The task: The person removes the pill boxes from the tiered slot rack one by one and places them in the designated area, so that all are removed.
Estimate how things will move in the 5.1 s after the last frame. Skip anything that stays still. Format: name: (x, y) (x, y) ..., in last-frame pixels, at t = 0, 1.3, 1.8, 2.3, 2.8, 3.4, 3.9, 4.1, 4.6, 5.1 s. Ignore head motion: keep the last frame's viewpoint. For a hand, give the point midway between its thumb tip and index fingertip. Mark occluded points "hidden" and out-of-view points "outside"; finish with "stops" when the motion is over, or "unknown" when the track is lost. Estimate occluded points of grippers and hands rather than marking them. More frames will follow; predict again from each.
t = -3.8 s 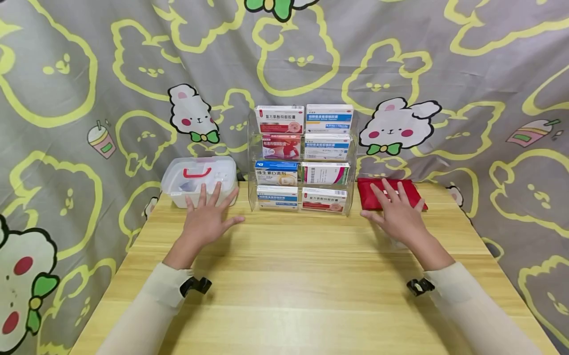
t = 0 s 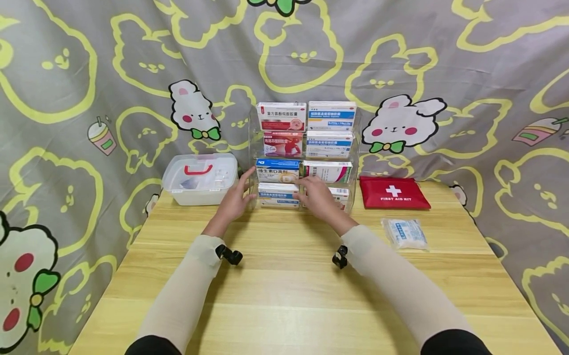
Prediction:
white and blue pill box: (278, 195) (280, 195) (280, 190) (280, 184) (281, 190) (281, 209) (283, 225) stops
right hand: (292, 188) (294, 188) (294, 182) (294, 177) (297, 180) (297, 199) (298, 213) (299, 215) (295, 213) (293, 218)

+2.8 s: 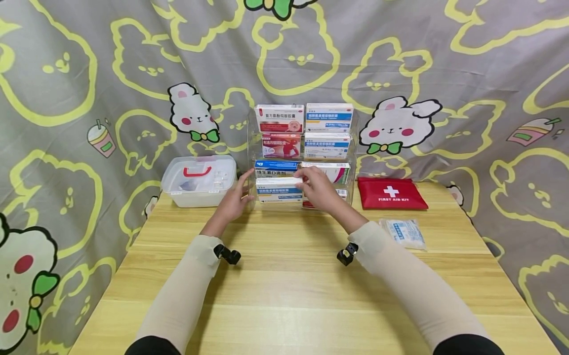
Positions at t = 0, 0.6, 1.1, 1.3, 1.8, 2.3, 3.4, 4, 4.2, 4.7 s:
white and blue pill box: (279, 190) (280, 209) (281, 225) (281, 227) (279, 226) (279, 227) (276, 233) (276, 231) (275, 228) (273, 220)
right hand: (295, 181) (295, 200) (297, 214) (297, 215) (293, 214) (292, 219) (287, 230) (284, 238) (282, 235) (279, 227)

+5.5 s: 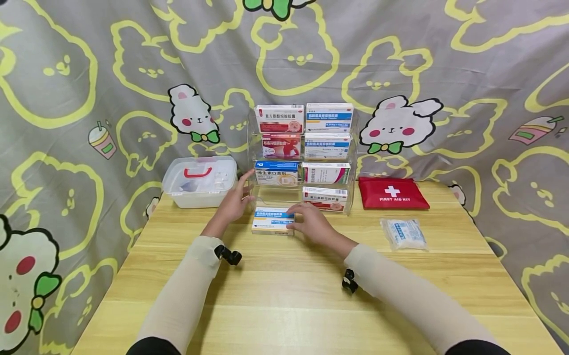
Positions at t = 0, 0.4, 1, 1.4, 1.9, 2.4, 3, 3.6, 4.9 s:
right hand: (286, 222) (303, 211) (322, 201) (329, 196) (330, 194) (328, 196) (328, 197) (329, 193) (326, 187)

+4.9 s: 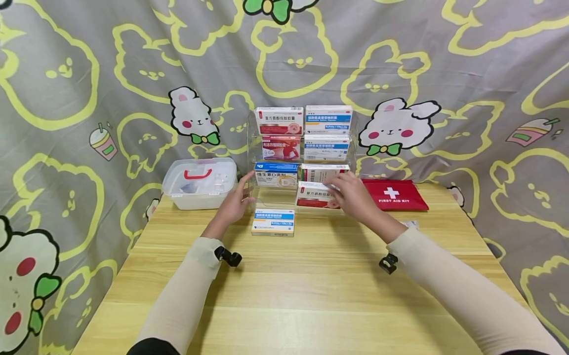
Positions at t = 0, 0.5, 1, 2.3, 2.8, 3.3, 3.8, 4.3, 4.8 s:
white and red pill box: (319, 195) (318, 213) (318, 223) (320, 226) (320, 229) (320, 233) (320, 233) (319, 229) (317, 224)
right hand: (326, 189) (324, 204) (324, 213) (323, 218) (322, 222) (322, 226) (319, 232) (317, 237) (314, 231)

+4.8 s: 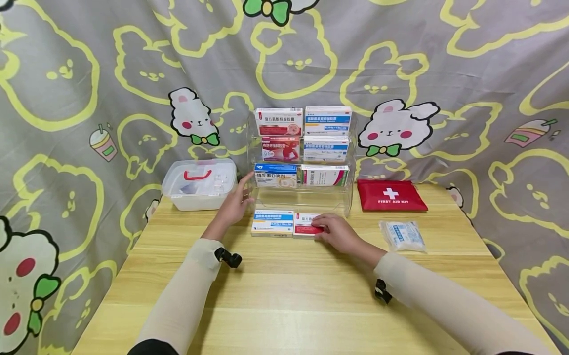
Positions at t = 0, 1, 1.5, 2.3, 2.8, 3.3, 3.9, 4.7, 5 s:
right hand: (313, 232) (311, 228) (307, 212) (295, 178) (290, 166) stops

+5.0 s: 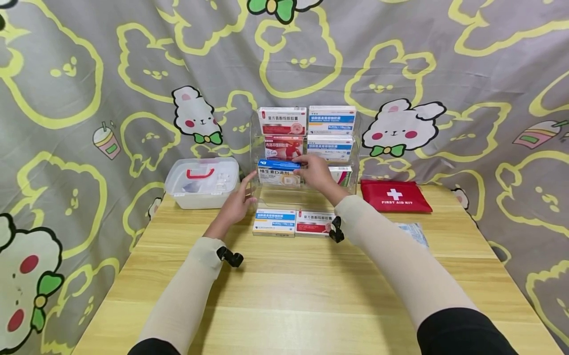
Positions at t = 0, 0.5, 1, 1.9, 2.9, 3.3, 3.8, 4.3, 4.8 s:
blue-topped vitamin D box: (279, 173) (280, 169) (280, 164) (282, 160) (286, 184) (285, 207) (285, 229) (282, 246) (280, 251)
right hand: (292, 166) (293, 162) (293, 157) (297, 153) (303, 176) (301, 199) (299, 220) (297, 235) (294, 239)

